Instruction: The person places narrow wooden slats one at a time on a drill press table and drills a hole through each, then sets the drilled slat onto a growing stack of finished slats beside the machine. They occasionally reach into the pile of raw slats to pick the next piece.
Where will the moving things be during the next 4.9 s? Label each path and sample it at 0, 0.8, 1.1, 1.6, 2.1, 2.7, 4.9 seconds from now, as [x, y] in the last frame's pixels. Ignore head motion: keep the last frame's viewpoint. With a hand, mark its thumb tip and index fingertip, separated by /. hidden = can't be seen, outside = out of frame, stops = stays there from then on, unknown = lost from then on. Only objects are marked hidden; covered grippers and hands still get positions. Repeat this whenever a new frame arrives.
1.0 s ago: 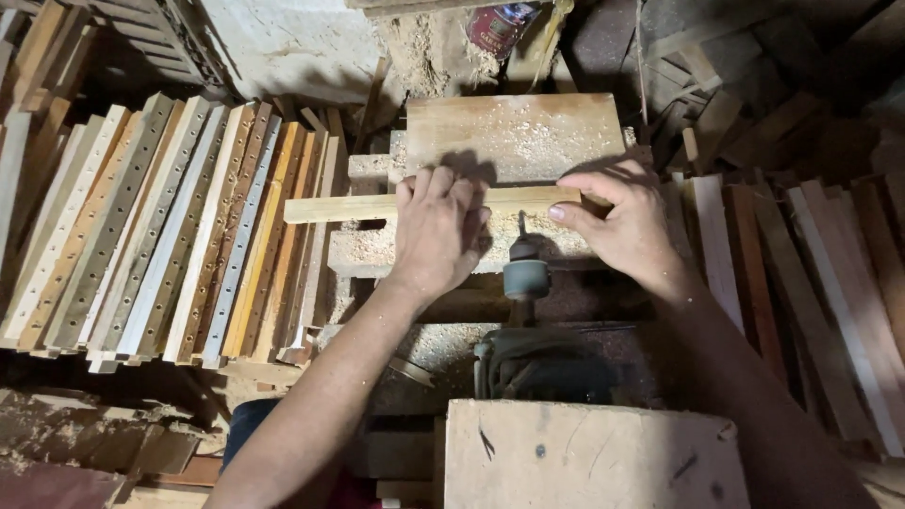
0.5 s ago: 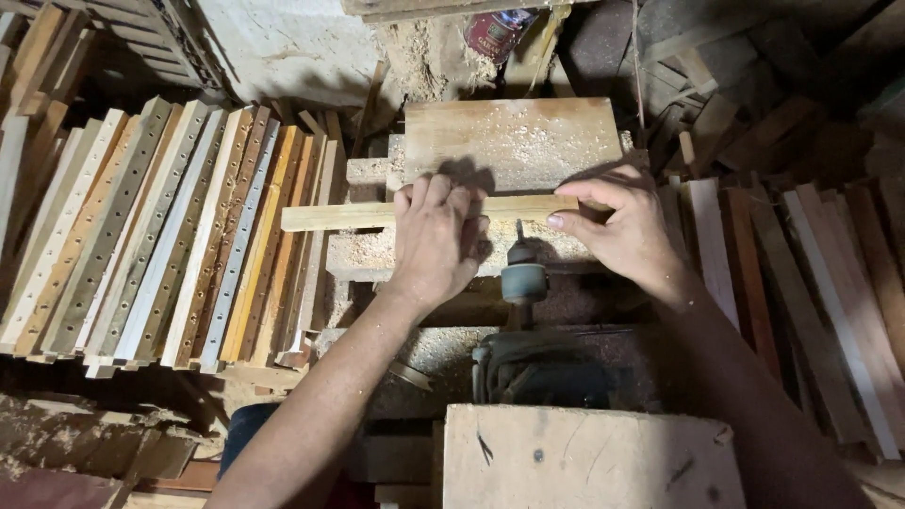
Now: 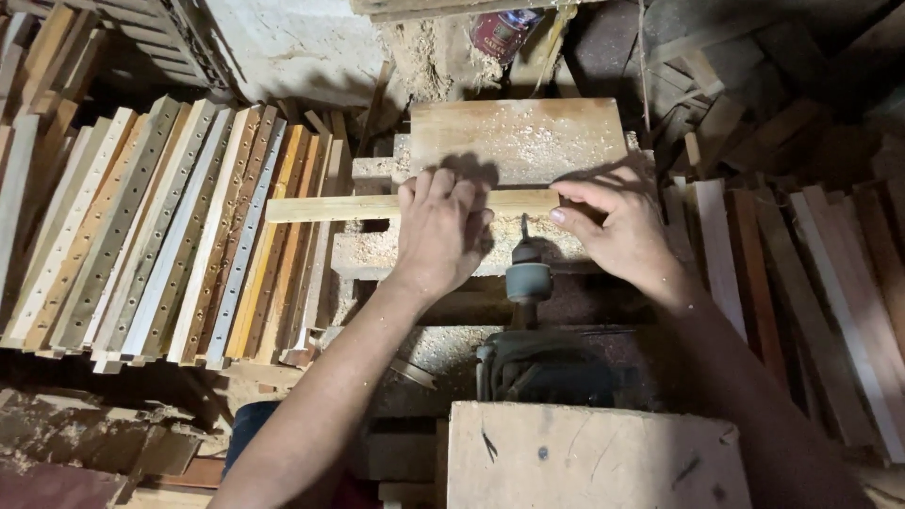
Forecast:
pale narrow wooden slat: [413, 205] [411, 212] [409, 213] [407, 206] [264, 217] [57, 240] hidden
left hand: [487, 228]/[475, 211] [487, 234]/[476, 211] [486, 231]/[476, 212] [397, 266]/[368, 224] [294, 304]/[258, 278] [19, 283]/[46, 284] outside/[843, 367]
right hand: [555, 216]/[559, 191] [555, 220]/[559, 197] [554, 221]/[555, 197] [597, 185]/[602, 176] [268, 189]/[298, 199] [89, 214]/[125, 202] outside

